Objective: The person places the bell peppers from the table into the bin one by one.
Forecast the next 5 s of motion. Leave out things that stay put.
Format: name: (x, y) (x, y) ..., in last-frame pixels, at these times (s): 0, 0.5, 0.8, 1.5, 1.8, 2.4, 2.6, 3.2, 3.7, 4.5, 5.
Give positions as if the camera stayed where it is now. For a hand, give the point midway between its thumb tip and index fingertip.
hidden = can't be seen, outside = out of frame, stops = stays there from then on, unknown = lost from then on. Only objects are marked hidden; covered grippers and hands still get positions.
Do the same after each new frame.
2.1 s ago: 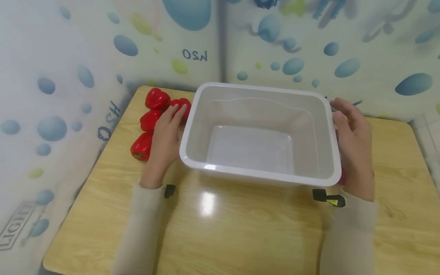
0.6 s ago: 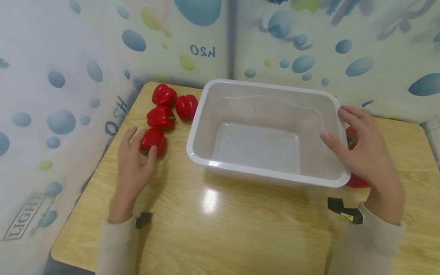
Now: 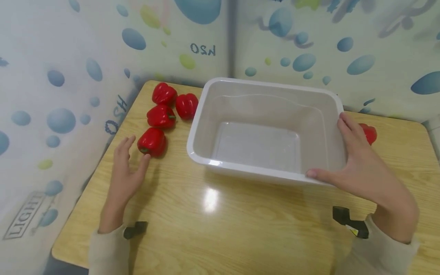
white plastic bin: (268, 131) (267, 123) (270, 114) (272, 108) stops
red bell pepper: (152, 142) (152, 142) (152, 142) (155, 141) (154, 141) (154, 141) (154, 141) (154, 141) (156, 139) (161, 126) (164, 108)
left hand: (138, 147) (149, 140) (152, 136) (152, 134) (152, 134) (151, 135) (152, 135) (154, 137) (157, 133) (159, 119) (163, 100)
right hand: (319, 142) (319, 126) (321, 112) (325, 103) (320, 110) stops

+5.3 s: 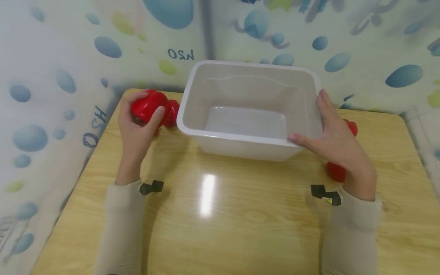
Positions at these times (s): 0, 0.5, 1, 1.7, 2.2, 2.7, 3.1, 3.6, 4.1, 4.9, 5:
red bell pepper: (150, 108) (159, 99) (171, 92) (182, 91) (190, 96) (192, 98) (222, 113) stops
left hand: (151, 100) (159, 92) (170, 87) (181, 92) (187, 95) (185, 97) (181, 101) (163, 111) (145, 127) (136, 131) (137, 130)

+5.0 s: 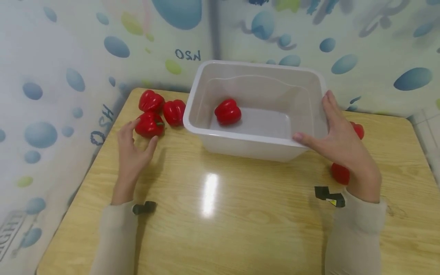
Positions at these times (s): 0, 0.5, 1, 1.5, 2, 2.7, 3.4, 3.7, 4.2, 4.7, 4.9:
red bell pepper: (149, 125) (149, 125) (153, 123) (153, 121) (150, 121) (145, 118) (145, 110) (156, 105) (173, 105) (177, 104) (177, 104)
left hand: (144, 128) (148, 123) (152, 118) (152, 116) (150, 115) (142, 108) (140, 97) (152, 93) (171, 94) stops

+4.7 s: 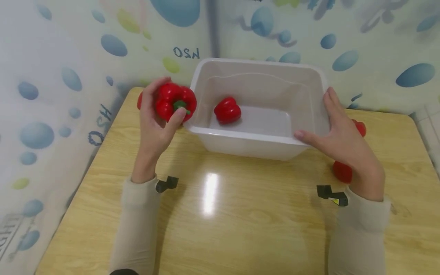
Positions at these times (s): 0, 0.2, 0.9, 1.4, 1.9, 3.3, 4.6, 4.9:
red bell pepper: (175, 103) (175, 103) (182, 103) (188, 103) (198, 105) (274, 128) stops
left hand: (172, 94) (172, 95) (178, 97) (185, 99) (187, 99) (167, 120) (182, 110) (181, 109)

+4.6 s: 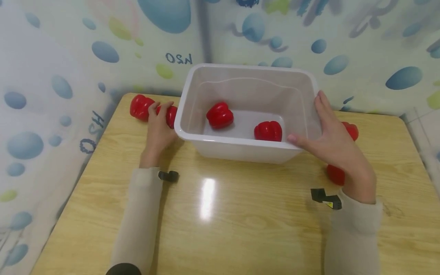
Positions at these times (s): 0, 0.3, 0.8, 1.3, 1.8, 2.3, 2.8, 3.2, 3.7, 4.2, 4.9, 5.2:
red bell pepper: (168, 116) (169, 116) (166, 112) (159, 109) (153, 100) (150, 98) (162, 102) (173, 104) (170, 105) (177, 105) (184, 106) (189, 107)
left hand: (175, 115) (175, 114) (169, 108) (159, 100) (149, 90) (143, 87) (157, 92) (169, 98) (169, 101) (178, 103) (186, 106) (189, 106)

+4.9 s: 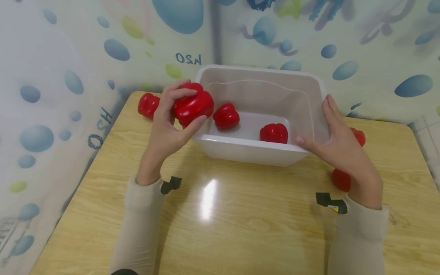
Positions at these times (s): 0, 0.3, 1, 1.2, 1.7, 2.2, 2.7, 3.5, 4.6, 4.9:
red bell pepper: (193, 105) (198, 107) (225, 133) stops
left hand: (195, 106) (199, 106) (190, 103) (185, 102) (168, 104) (152, 115) (145, 119) (150, 108) (158, 98) (155, 98)

